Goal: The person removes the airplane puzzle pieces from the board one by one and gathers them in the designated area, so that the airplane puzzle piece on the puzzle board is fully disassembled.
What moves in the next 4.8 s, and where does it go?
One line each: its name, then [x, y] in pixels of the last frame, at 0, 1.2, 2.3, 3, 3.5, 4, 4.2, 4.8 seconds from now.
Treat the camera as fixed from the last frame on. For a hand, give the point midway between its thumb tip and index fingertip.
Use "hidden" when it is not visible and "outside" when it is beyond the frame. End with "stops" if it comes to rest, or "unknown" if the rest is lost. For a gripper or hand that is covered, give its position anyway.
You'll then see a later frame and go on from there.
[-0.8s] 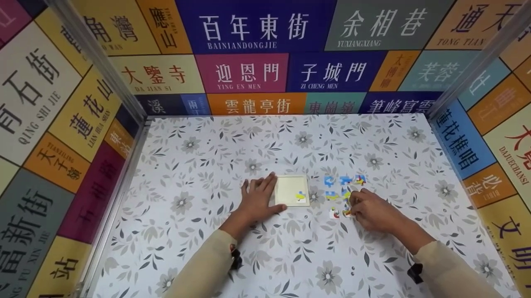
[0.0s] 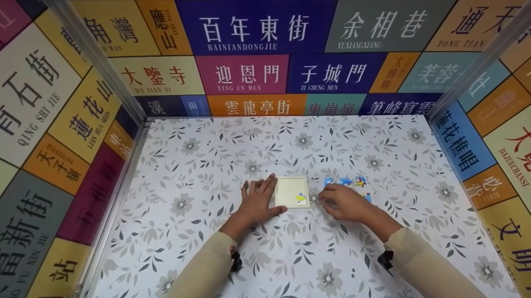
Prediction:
yellow and white puzzle piece: [300, 199] [299, 198] [299, 199] [306, 196] [321, 199] [332, 199] [335, 201] [346, 203]
right hand: [326, 200] [303, 196] [302, 198] [308, 194] [323, 194] [333, 197] [336, 198] [346, 201]

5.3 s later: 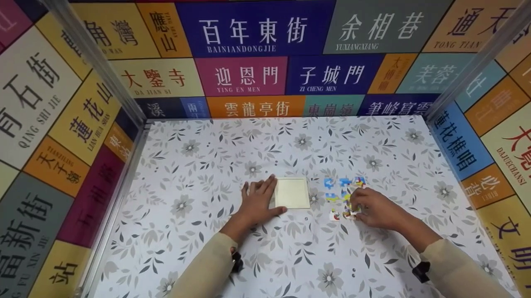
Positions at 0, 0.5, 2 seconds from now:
right hand: [358, 210] [367, 214] [373, 214]

